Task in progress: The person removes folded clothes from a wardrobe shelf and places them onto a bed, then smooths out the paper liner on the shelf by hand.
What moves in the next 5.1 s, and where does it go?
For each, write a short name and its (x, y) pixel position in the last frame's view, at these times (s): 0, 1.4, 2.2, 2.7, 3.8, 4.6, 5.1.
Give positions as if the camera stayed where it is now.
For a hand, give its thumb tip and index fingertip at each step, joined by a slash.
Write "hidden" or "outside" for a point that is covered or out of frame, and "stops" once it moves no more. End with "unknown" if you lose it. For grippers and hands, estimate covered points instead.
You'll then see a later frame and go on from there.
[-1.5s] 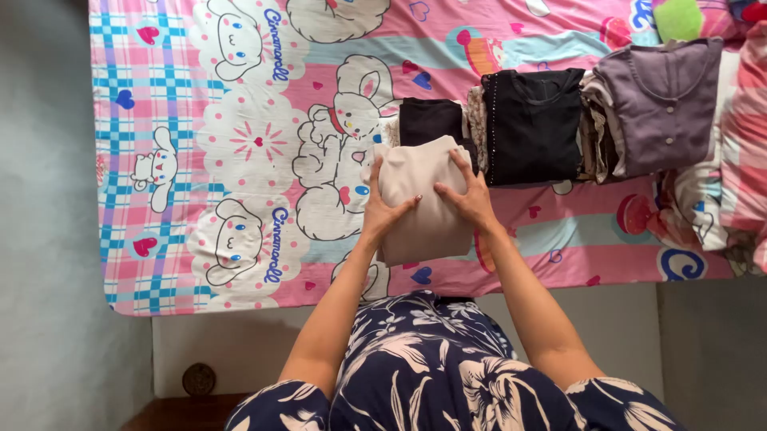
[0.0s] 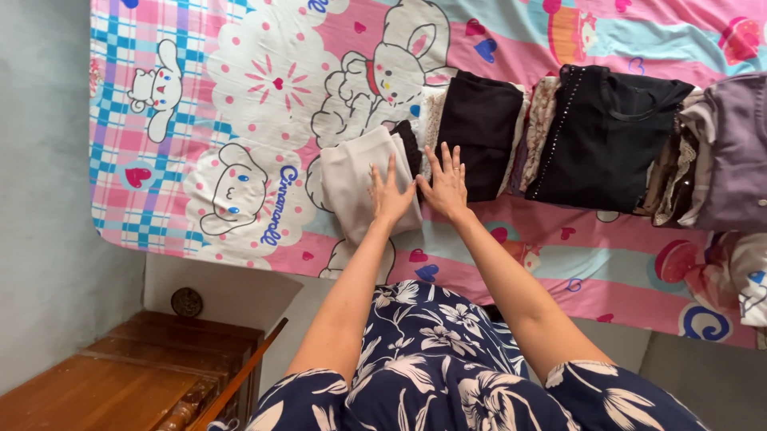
folded light beige clothes: (367, 183) (349, 204) (349, 204) hidden hidden hidden hidden
folded plain black garment: (477, 132) (436, 147) (427, 179) (380, 213) (384, 145) (379, 137) (381, 134)
left hand: (415, 185)/(390, 153) (436, 153)/(390, 150) (417, 176)/(408, 170) (375, 211)/(364, 198) (361, 148)/(344, 146) (363, 137)/(357, 131) (362, 127)/(353, 113)
right hand: (418, 178)/(427, 147) (462, 141)/(482, 139) (449, 157)/(450, 153) (405, 186)/(423, 176) (397, 151)/(429, 105) (392, 141)/(415, 92) (397, 140)/(432, 88)

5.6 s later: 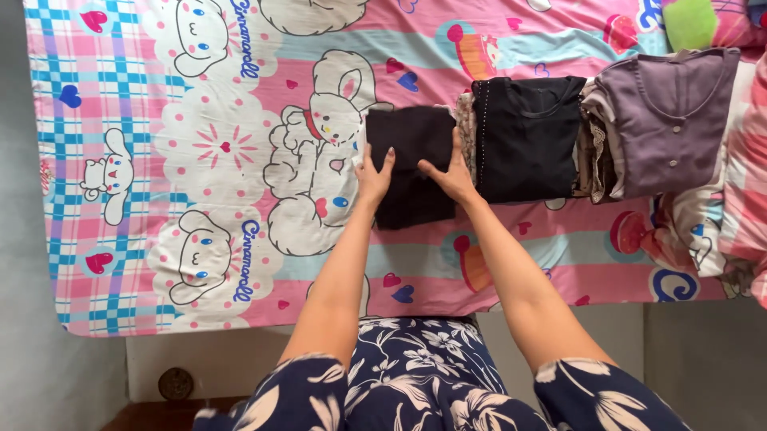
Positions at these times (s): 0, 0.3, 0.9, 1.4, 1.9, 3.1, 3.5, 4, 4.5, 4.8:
folded plain black garment: (411, 164) (416, 161) (436, 152) (429, 151) (432, 149) (463, 174) stops
left hand: (392, 154)/(365, 145) (396, 162)/(368, 146) (419, 153)/(395, 139) (406, 163)/(383, 140) (412, 179)/(412, 166) (435, 226)/(424, 196) (431, 278)/(417, 252) (430, 322)/(415, 298) (449, 358)/(435, 340) (460, 393)/(444, 377)
right hand: (421, 166)/(461, 126) (426, 179)/(463, 141) (461, 156)/(471, 152) (450, 166)/(478, 137) (439, 181)/(454, 149) (439, 224)/(455, 195) (442, 272)/(459, 244) (441, 318)/(459, 289) (456, 353)/(475, 328) (467, 387)/(484, 361)

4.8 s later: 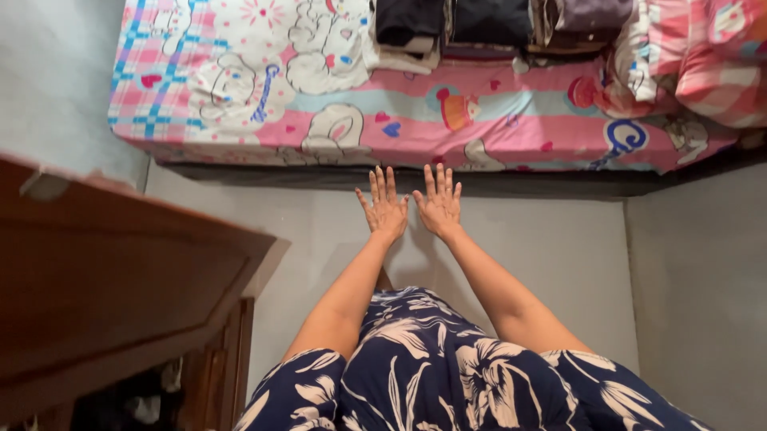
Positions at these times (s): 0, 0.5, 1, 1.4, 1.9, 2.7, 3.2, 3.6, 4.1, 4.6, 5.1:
left hand: (407, 198)/(387, 169) (411, 238)/(389, 211) (364, 290)/(333, 270) (292, 378)/(248, 380) outside outside outside outside outside unknown
right hand: (414, 194)/(428, 166) (418, 230)/(429, 202) (377, 274)/(380, 243) (299, 366)/(286, 334) outside outside outside outside outside outside unknown

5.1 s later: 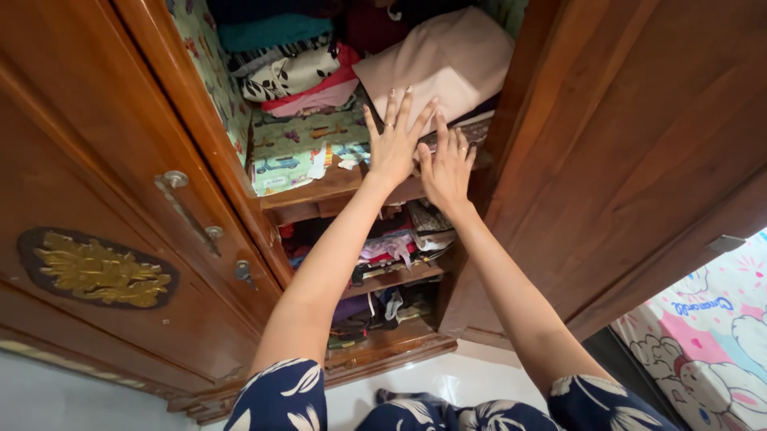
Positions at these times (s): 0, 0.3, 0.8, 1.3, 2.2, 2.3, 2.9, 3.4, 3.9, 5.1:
folded clothes stack with pale pink top: (434, 68) (434, 68) (440, 62) (433, 70) (412, 108) (411, 107) (409, 110) (411, 130) (440, 185) (681, 412)
left hand: (413, 150)/(433, 101) (411, 129)/(429, 84) (403, 110)/(436, 84) (444, 144)/(442, 118) (388, 81)/(360, 77) (382, 84)/(357, 85) (388, 105)/(352, 58) (400, 136)/(372, 78) (425, 191)/(394, 134) (633, 387)/(593, 322)
right hand: (420, 147)/(442, 115) (417, 135)/(441, 104) (449, 86)/(490, 74) (463, 97)/(495, 68) (447, 109)/(472, 77) (444, 110)/(472, 77) (440, 103)/(469, 73) (444, 125)/(464, 95) (470, 181)/(492, 144) (693, 398)/(715, 354)

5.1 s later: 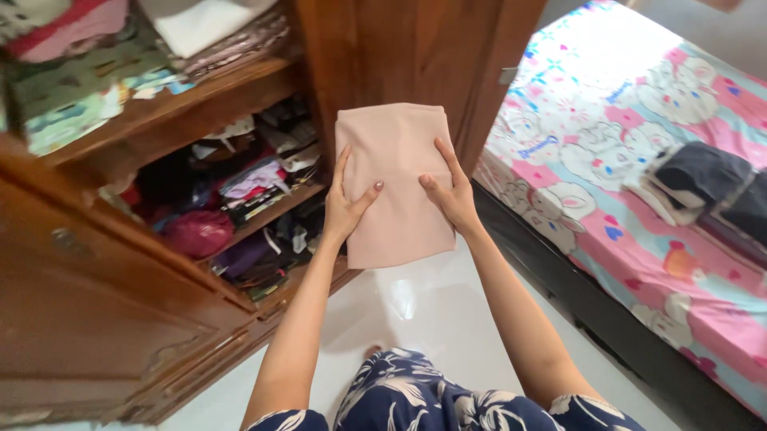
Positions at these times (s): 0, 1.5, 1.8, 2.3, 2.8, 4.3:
folded clothes stack with pale pink top: (397, 184) (525, 253) (545, 267) (591, 267) (639, 256) (664, 183)
left hand: (380, 187)/(347, 148) (519, 240)/(518, 206) (541, 254)/(540, 219) (589, 254)/(584, 221) (637, 243)/(630, 211) (660, 171)/(652, 151)
right hand: (420, 178)/(436, 142) (548, 259)/(578, 254) (569, 274)/(599, 270) (615, 274)/(642, 272) (667, 260)/(692, 258) (689, 180)/(708, 183)

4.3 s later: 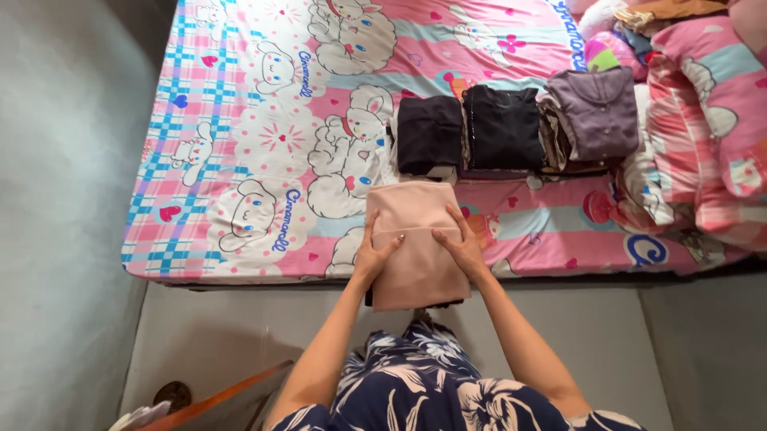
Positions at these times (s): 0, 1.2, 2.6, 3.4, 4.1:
folded clothes stack with pale pink top: (416, 244) (408, 155) (352, 61) (352, 74) (342, 74)
left hand: (401, 240)/(375, 209) (396, 161)/(370, 143) (349, 82)/(329, 67) (356, 104)/(342, 91) (359, 102)/(342, 87)
right hand: (433, 233)/(446, 205) (422, 155)/(433, 134) (382, 71)/(377, 60) (367, 94)/(372, 79) (366, 97)/(372, 83)

